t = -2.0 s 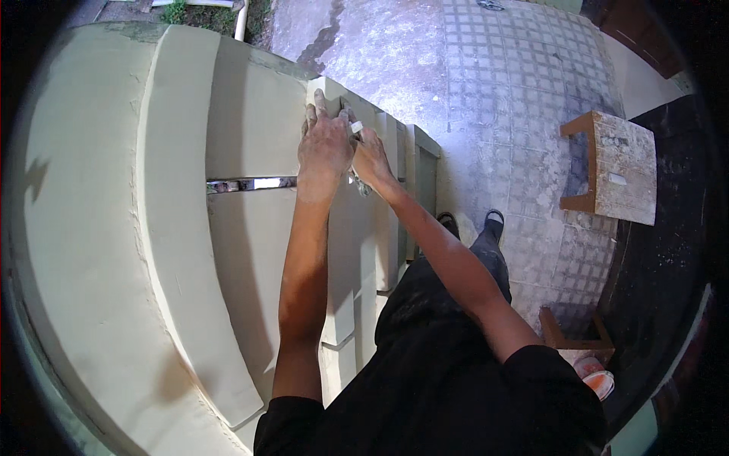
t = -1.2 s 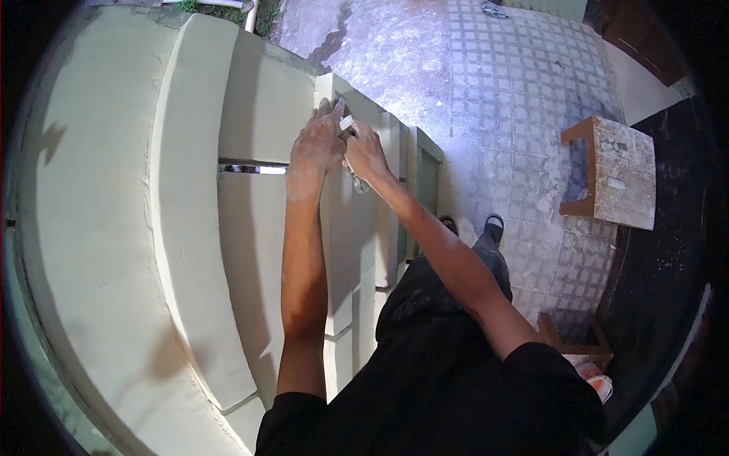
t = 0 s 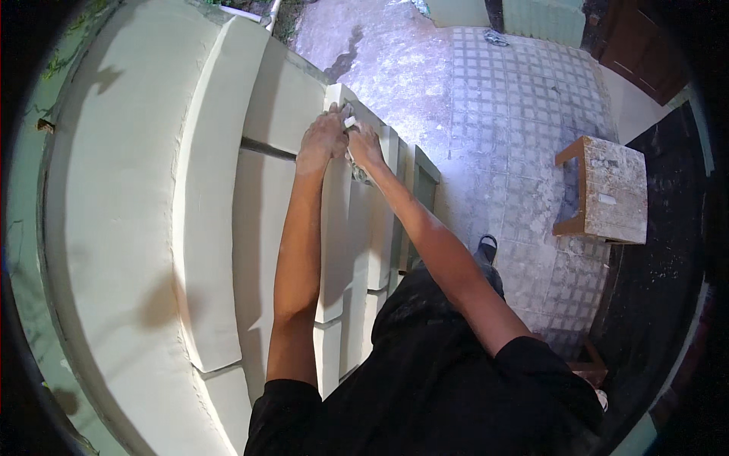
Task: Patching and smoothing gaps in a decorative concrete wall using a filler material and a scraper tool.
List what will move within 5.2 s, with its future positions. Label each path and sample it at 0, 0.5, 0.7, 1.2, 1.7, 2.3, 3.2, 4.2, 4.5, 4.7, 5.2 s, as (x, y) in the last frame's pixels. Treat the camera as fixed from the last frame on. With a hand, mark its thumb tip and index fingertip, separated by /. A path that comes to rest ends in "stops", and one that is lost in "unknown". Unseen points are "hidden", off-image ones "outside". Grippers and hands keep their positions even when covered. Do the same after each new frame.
metal putty scraper: (347, 137) (357, 127) (359, 125) (354, 139) (353, 125) (356, 131) (361, 109) (322, 159) (317, 162) (320, 160) (324, 158)
rolled white sandpaper: (350, 122) (356, 115) (359, 107) (355, 125) (355, 113) (356, 117) (342, 105) (387, 117) (355, 119) (358, 90) (367, 99)
left hand: (338, 131)/(344, 113) (344, 121)/(349, 101) (346, 116)/(348, 103) (344, 130)/(350, 103) (342, 119)/(343, 98) (343, 124)/(347, 96) (343, 117)/(344, 96) (356, 176)/(347, 164) (341, 180)/(337, 173) (341, 179)/(340, 170) (342, 185)/(340, 171)
right hand: (345, 133)/(343, 127) (351, 126)/(351, 121) (352, 121)/(354, 119) (350, 138)/(349, 130) (349, 117)/(350, 99) (351, 127)/(352, 124) (355, 105)/(361, 87) (397, 104)/(387, 97) (350, 122)/(351, 111) (357, 94)/(357, 86) (367, 102)/(368, 97)

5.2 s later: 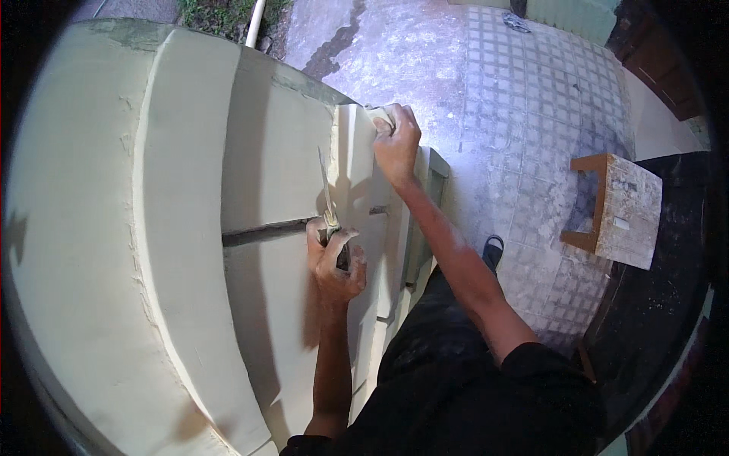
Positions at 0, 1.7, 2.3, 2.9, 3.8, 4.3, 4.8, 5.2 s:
metal putty scraper: (330, 213) (332, 209) (314, 235) (326, 221) (349, 265) stops
rolled white sandpaper: (382, 119) (378, 112) (345, 177) (347, 133) (354, 157) (381, 115) (383, 100) (390, 111)
left hand: (355, 250)/(352, 233) (360, 256)/(356, 232) (350, 264)/(342, 240) (353, 257)/(348, 231) (352, 305)/(355, 282) stops
right hand: (381, 122)/(382, 116) (375, 114)/(374, 110) (363, 177)/(353, 160) (366, 148)/(343, 136) (369, 165)/(345, 160) (383, 127)/(372, 100) (384, 105)/(385, 90) (390, 119)/(392, 106)

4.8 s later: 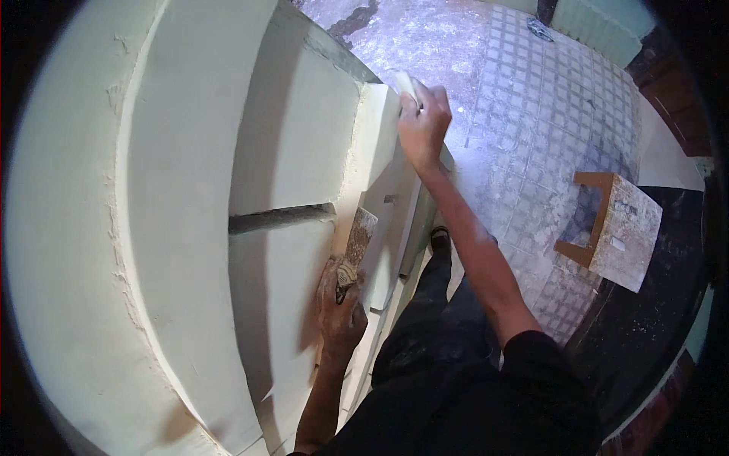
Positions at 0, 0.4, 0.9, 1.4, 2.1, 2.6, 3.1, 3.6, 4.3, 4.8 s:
metal putty scraper: (353, 260) (354, 259) (433, 279) (471, 225) (362, 174) (274, 123) (267, 86) (270, 86) (286, 54) (321, 118)
rolled white sandpaper: (408, 91) (413, 103) (453, 262) (429, 268) (313, 276) (255, 302) (252, 285) (256, 300) (284, 322) (289, 293)
left hand: (348, 299)/(361, 276) (352, 301)/(361, 280) (457, 286)/(451, 262) (428, 289)/(447, 280) (333, 277)/(351, 253) (261, 314)/(220, 209) (275, 292)/(196, 200) (256, 289)/(183, 224) (299, 314)/(192, 246) (312, 287)/(274, 207)
right hand: (408, 96)/(412, 81) (412, 112)/(415, 99) (459, 279)/(463, 258) (448, 252)/(423, 236) (299, 145)/(316, 26) (200, 90)/(253, 24) (193, 70)/(232, 45) (188, 55)/(237, 34) (215, 18)/(236, 19) (273, 93)/(299, 31)

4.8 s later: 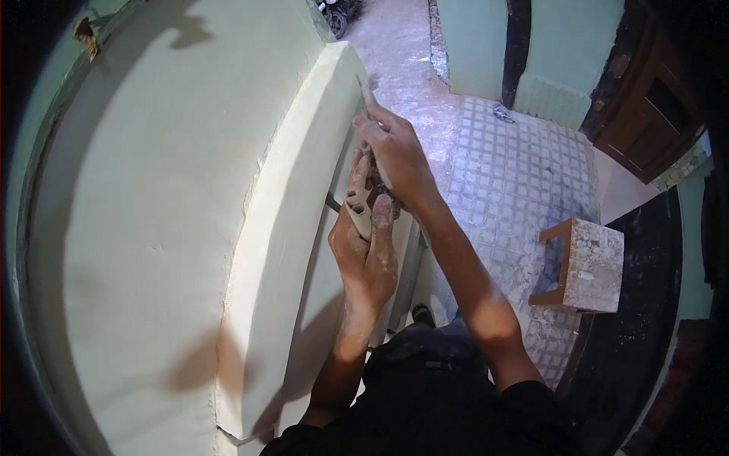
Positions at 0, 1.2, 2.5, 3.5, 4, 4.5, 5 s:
metal putty scraper: (374, 142) (407, 154) (362, 127) (366, 92) (365, 100) (366, 109) (443, 100)
rolled white sandpaper: (360, 215) (385, 192) (315, 163) (343, 193) (341, 203) stops
left hand: (381, 200)/(363, 163) (402, 192)/(392, 167) (294, 197)/(277, 119) (315, 212)/(310, 168) (306, 223)/(310, 178) (312, 229)/(316, 175) (310, 222)/(312, 181)
right hand: (358, 120)/(366, 96) (395, 127)/(395, 103) (335, 89)/(326, 92) (341, 59)/(339, 68) (339, 64)/(332, 76) (343, 80)/(343, 95) (435, 61)/(422, 69)

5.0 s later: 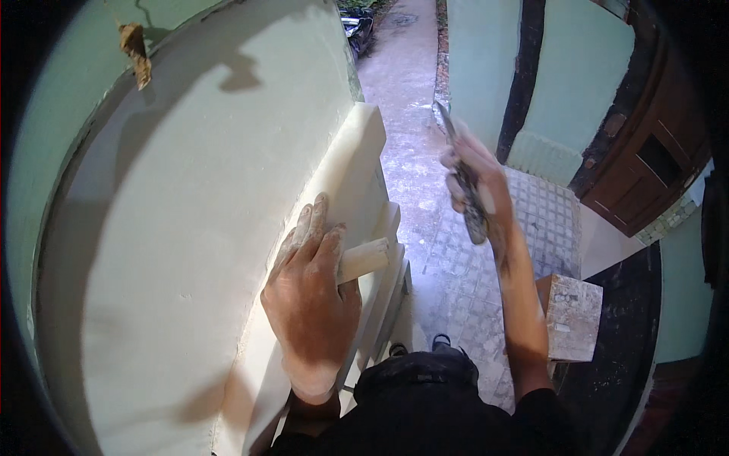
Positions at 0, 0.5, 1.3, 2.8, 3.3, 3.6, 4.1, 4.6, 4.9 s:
metal putty scraper: (461, 173) (457, 220) (444, 227) (233, 417) (246, 425) (250, 425) (247, 424) (243, 418) (249, 419)
rolled white sandpaper: (363, 260) (392, 278) (494, 273) (375, 127) (375, 145) (386, 123) (381, 126) (389, 119) (367, 139)
left hand: (331, 275)/(340, 239) (415, 275)/(417, 259) (493, 254)/(465, 249) (273, 376)/(263, 386) (291, 378)/(276, 389) (293, 376)/(277, 387) (293, 378)/(274, 389) (282, 370)/(270, 380) (291, 375)/(277, 384)
right hand: (461, 137)/(447, 141) (456, 205)/(467, 174) (491, 273)/(472, 258) (380, 138)/(369, 118) (379, 149)/(372, 124) (387, 137)/(385, 116) (379, 136)/(378, 113) (394, 129)/(388, 107) (376, 151)/(364, 128)

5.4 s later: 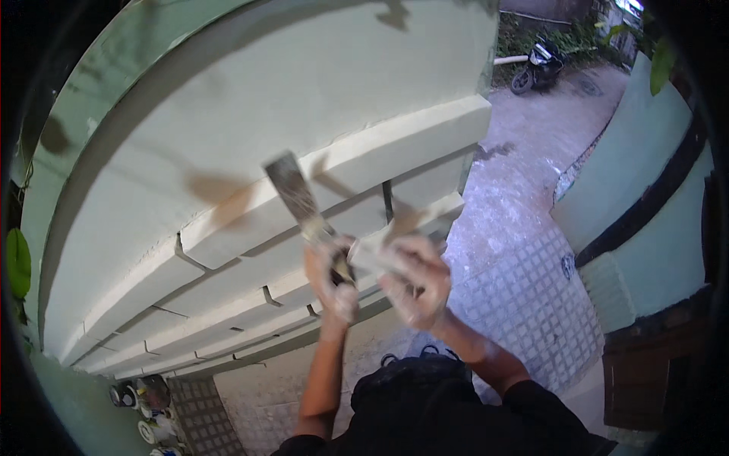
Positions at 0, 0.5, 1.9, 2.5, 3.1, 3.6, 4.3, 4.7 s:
metal putty scraper: (312, 222) (410, 254) (473, 92) (467, 90) (462, 90) (468, 90) (460, 90) (473, 93)
rolled white sandpaper: (378, 262) (404, 321) (495, 135) (496, 129) (493, 125) (494, 124) (484, 123) (480, 123)
left hand: (344, 262)/(342, 246) (424, 314)/(417, 303) (484, 143)/(465, 102) (484, 137)/(461, 102) (485, 135)/(459, 103) (489, 135)/(462, 102) (484, 135)/(454, 105) (479, 135)/(449, 107)
right hand: (387, 276)/(380, 250) (414, 272)/(394, 266) (498, 107)/(468, 87) (494, 104)/(461, 91) (494, 104)/(461, 91) (489, 102)/(458, 89) (488, 105)/(452, 92) (493, 99)/(470, 81)

